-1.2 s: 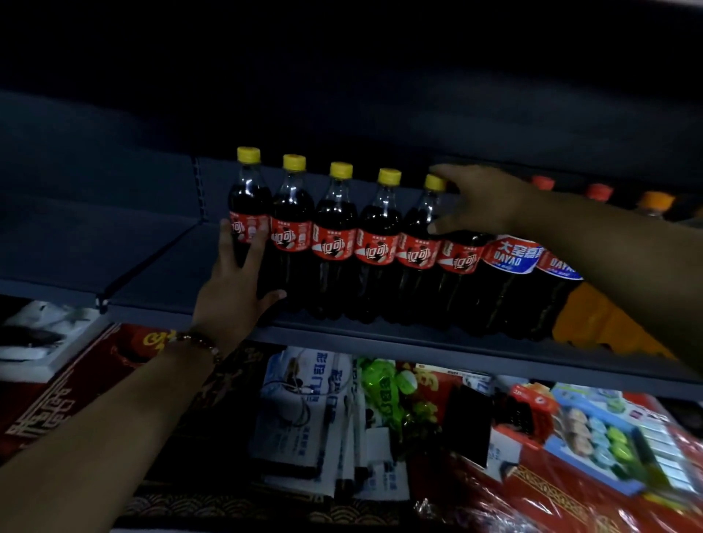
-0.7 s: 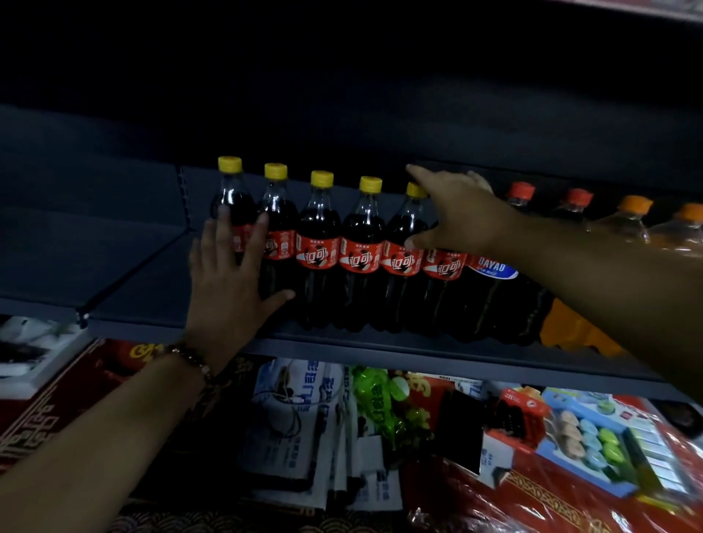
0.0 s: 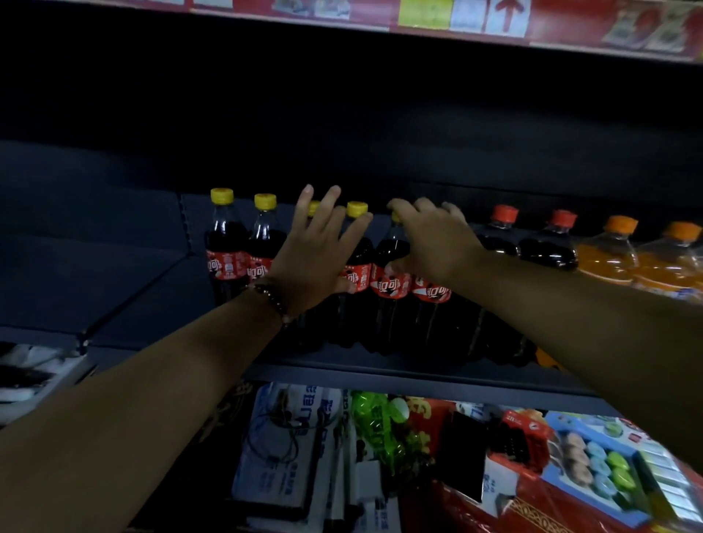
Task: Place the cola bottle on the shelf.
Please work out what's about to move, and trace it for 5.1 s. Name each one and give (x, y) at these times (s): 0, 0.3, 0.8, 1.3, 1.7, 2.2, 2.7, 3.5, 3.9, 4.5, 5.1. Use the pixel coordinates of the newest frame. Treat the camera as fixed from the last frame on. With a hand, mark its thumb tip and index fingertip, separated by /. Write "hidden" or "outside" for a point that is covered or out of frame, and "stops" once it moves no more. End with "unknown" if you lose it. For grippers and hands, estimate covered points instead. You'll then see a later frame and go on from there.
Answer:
left hand: (347, 293)/(356, 212) (349, 293)/(358, 213) (348, 291)/(357, 215) (339, 292)/(352, 219) (270, 291)/(222, 230) (279, 300)/(239, 262) (248, 310)/(209, 289) (268, 319)/(197, 272) (268, 319)/(201, 272) (339, 335)/(342, 256) (485, 301)/(514, 209)
right hand: (385, 272)/(390, 199) (412, 272)/(415, 200) (395, 269)/(406, 183) (390, 278)/(388, 192) (302, 260)/(289, 174) (295, 255)/(290, 196) (279, 253)/(277, 177) (295, 271)/(290, 198) (293, 267)/(285, 187) (392, 322)/(389, 245) (552, 280)/(562, 193)

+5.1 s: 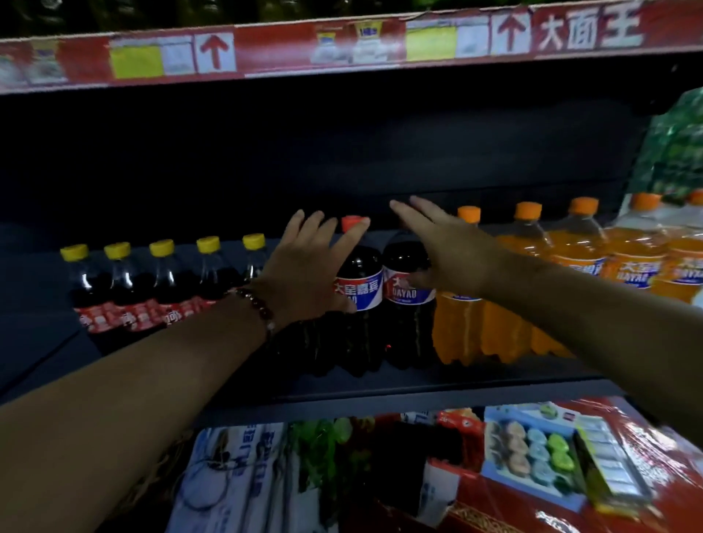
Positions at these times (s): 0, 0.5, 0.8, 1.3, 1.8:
left hand: (352, 313)/(359, 218) (359, 304)/(367, 218) (359, 307)/(366, 230) (349, 295)/(343, 233) (348, 235)/(347, 180)
right hand: (402, 283)/(393, 196) (400, 227)/(395, 205) (394, 259)/(398, 200) (418, 298)/(399, 240) (412, 241)/(401, 193)

